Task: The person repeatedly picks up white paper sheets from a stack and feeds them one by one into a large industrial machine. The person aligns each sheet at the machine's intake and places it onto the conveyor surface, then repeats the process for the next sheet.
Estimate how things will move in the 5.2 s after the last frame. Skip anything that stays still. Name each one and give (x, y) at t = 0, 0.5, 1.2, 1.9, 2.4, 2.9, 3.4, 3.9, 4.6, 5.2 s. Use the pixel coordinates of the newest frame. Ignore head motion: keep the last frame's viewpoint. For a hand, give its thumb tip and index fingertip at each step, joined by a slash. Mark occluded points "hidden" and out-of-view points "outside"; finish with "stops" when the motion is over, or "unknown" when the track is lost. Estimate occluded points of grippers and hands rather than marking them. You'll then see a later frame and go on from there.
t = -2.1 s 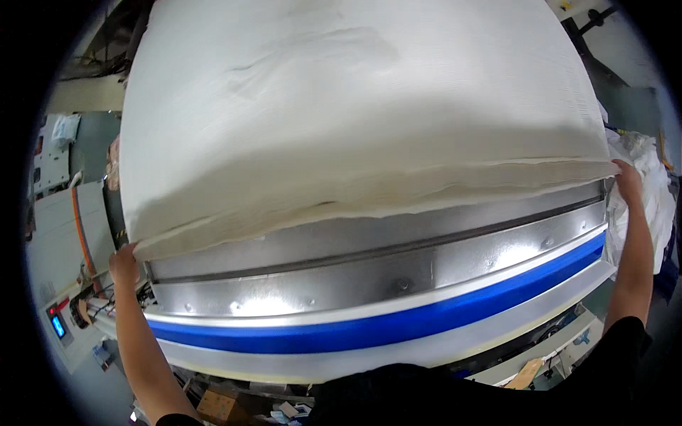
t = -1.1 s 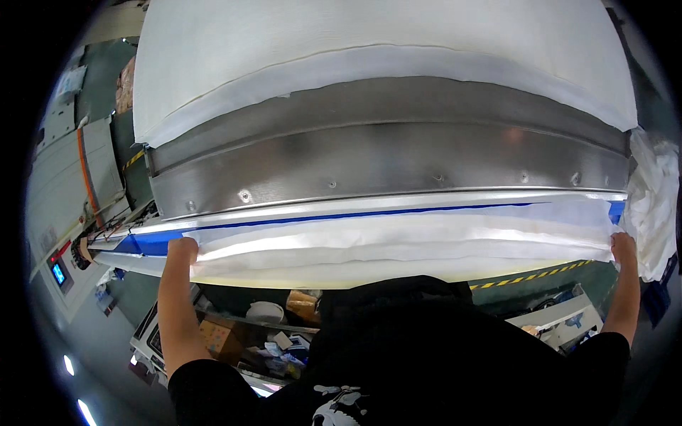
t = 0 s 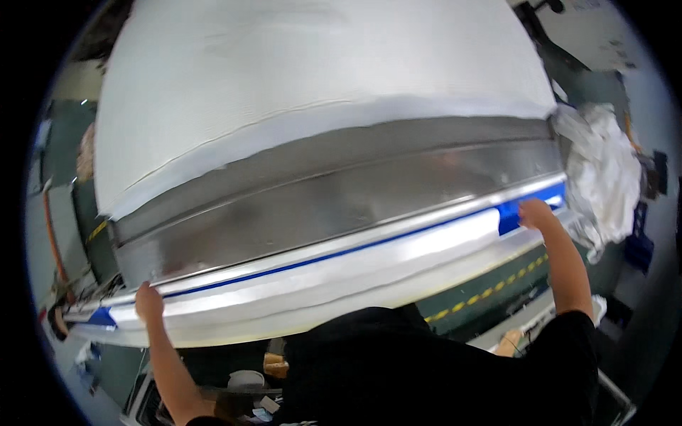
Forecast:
long white sheet stack strip: hidden hidden (168, 170) (163, 178) (165, 174) (225, 163) (317, 139) (357, 151) (327, 203) (349, 286)
left hand: (152, 289)/(148, 282) (167, 220)/(154, 213) (171, 219)/(159, 211) (122, 207)/(107, 195) (125, 213)/(114, 207) (120, 233)/(114, 215) (114, 219)/(117, 214) (109, 228)/(109, 230) (99, 287)/(103, 276) (154, 329)/(153, 327)
right hand: (522, 225)/(525, 216) (395, 184)/(402, 181) (119, 178)/(123, 172) (120, 174)/(123, 169) (118, 175)/(123, 170) (221, 147)/(237, 144) (494, 94)/(496, 109) (544, 125)/(544, 121) (588, 167)/(583, 156) (564, 224)/(563, 223)

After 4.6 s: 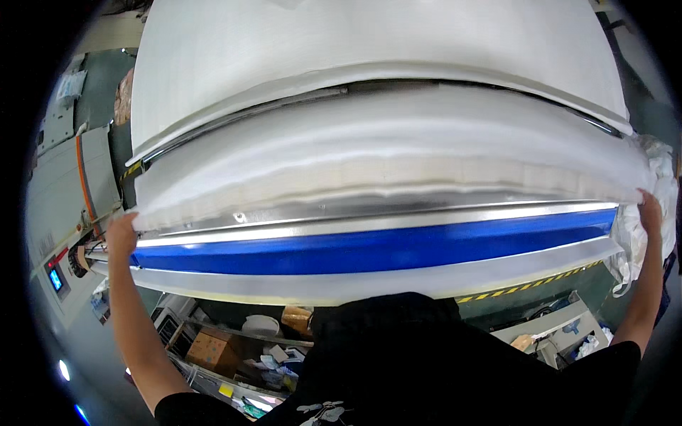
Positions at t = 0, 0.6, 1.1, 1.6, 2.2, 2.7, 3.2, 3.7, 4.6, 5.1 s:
long white sheet stack strip: (394, 170) (393, 255) (372, 251) (414, 234) (315, 241) (315, 241) (315, 241) (315, 241) hidden hidden
long white sheet stack strip: hidden hidden hidden hidden hidden hidden (220, 112) (215, 118) (340, 101) (434, 108)
left hand: (130, 229)/(135, 218) (182, 271)/(182, 269) (162, 255)/(160, 254) (179, 232)/(179, 228) (202, 181)/(190, 175) (213, 162)/(201, 153) (212, 163)/(198, 153) (167, 144)/(154, 133) (163, 166)/(165, 146) (149, 162)/(151, 161)
right hand: (642, 202)/(639, 190) (605, 249)/(605, 248) (604, 253)/(607, 248) (584, 239)/(588, 227) (547, 186)/(547, 182) (213, 115)/(221, 109) (167, 112)/(173, 105) (167, 111)/(172, 104) (502, 78)/(510, 93) (603, 127)/(605, 130)

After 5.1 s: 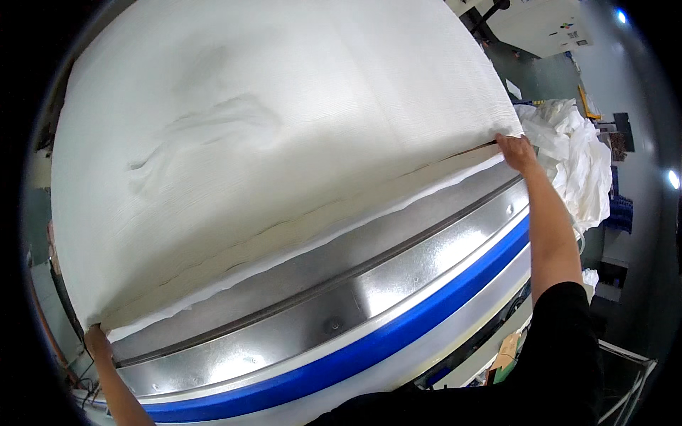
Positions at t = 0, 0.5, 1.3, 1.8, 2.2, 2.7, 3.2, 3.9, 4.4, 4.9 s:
long white sheet stack strip: (314, 229) (294, 243) (334, 362) (322, 373) (325, 363) (357, 338) (322, 355) (250, 385) stops
left hand: (97, 329)/(98, 327) (96, 339)/(97, 331) outside/(159, 423) (162, 411)/(160, 410) (146, 402)/(141, 395) (165, 374)/(160, 369) (171, 369)/(167, 363) (183, 378)/(179, 372) (151, 336)/(137, 331) (151, 335)/(138, 328)
right hand: (498, 145)/(501, 144) (519, 149)/(512, 139) (548, 233)/(543, 228) (542, 239)/(544, 239) (543, 247)/(542, 243) (522, 242)/(522, 236) (484, 275)/(482, 261) (446, 306)/(449, 296) (330, 306)/(334, 297) (100, 304)/(103, 298)

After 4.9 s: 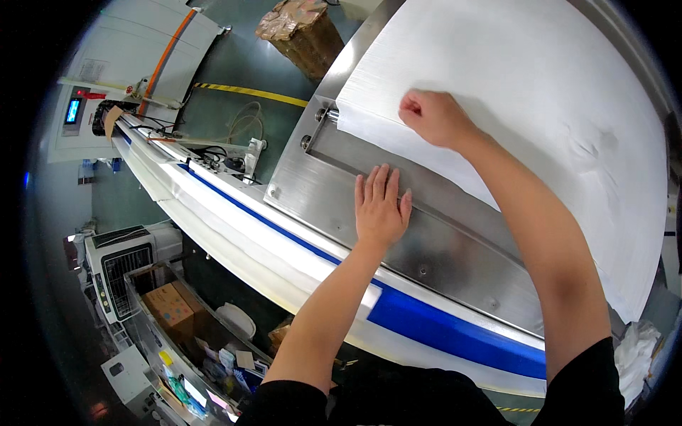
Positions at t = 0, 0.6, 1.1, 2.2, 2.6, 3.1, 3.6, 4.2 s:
long white sheet stack strip: hidden (452, 163) (449, 162) (560, 265) (555, 261) (557, 299) (476, 351) (432, 330)
left hand: (407, 193)/(396, 172) (380, 147)/(368, 120) (358, 130)/(355, 112) (299, 108)/(299, 109) (286, 118)/(291, 106) (254, 147)/(265, 138) (248, 255)/(249, 252) (241, 224)/(238, 219)
right hand: (407, 114)/(411, 114) (393, 96)/(399, 95) (391, 99)/(396, 96) (623, 315)/(623, 313) (625, 327)/(626, 320) (626, 365)/(629, 356) (585, 391)/(585, 390) (578, 393)/(579, 390)

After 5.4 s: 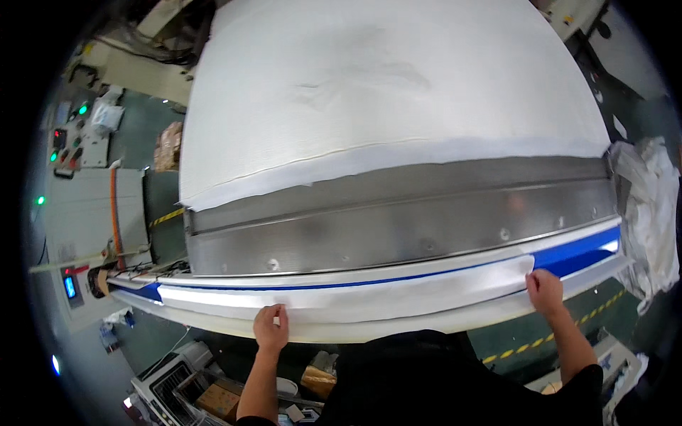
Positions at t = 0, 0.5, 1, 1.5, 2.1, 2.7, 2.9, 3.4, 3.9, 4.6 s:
small white paper scrap: (362, 83) (362, 83) (362, 83) (392, 113) (357, 265) (347, 319) (343, 319) (333, 321) (327, 328) (659, 321)
left hand: (279, 309)/(278, 306) (283, 304)/(282, 303) (283, 303)/(283, 303) (282, 303)/(282, 303) (371, 302)/(370, 282) (342, 311)/(350, 294) (337, 313)/(347, 298) (321, 305)/(340, 293) (310, 307)/(335, 290) (344, 288)/(365, 273)
right hand: (531, 276)/(534, 280) (459, 249)/(461, 245) (377, 79)/(381, 53) (400, 123)/(401, 123) (366, 299)/(361, 291) (354, 341)/(344, 335) (346, 343)/(341, 334) (324, 339)/(320, 331) (320, 347)/(311, 339) (636, 297)/(643, 294)

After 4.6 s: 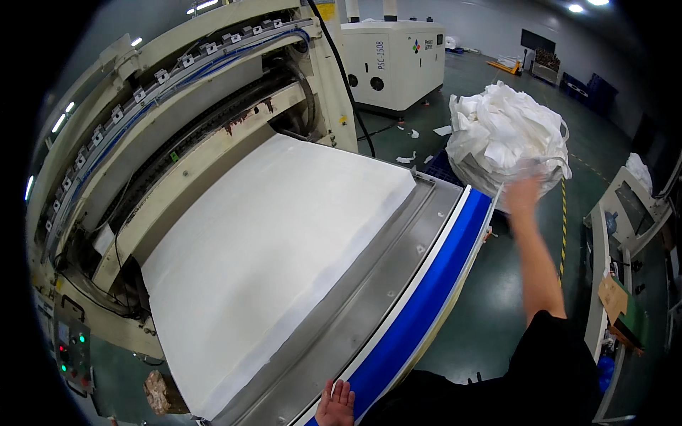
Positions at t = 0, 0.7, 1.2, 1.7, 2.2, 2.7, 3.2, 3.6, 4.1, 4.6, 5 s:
long white sheet stack strip: hidden hidden hidden hidden (239, 377) (232, 381) (233, 381) (248, 365) (295, 327) (325, 301) (310, 311)
left hand: (322, 394)/(330, 381) (336, 388)/(341, 379) (315, 403)/(317, 398) (253, 411)/(242, 409) (256, 409)/(243, 406) (212, 409)/(197, 403) (216, 411)/(205, 407) (218, 422)/(210, 415) (211, 419)/(212, 415) outside outside
right hand: (496, 200)/(500, 190) (400, 305)/(397, 301) (338, 363)/(336, 361) (249, 386)/(251, 383) (204, 389)/(206, 388) (203, 387)/(204, 385) (202, 386)/(204, 384) (228, 385)/(232, 380) (349, 240)/(362, 241) (417, 188)/(416, 188) (425, 175)/(419, 175)

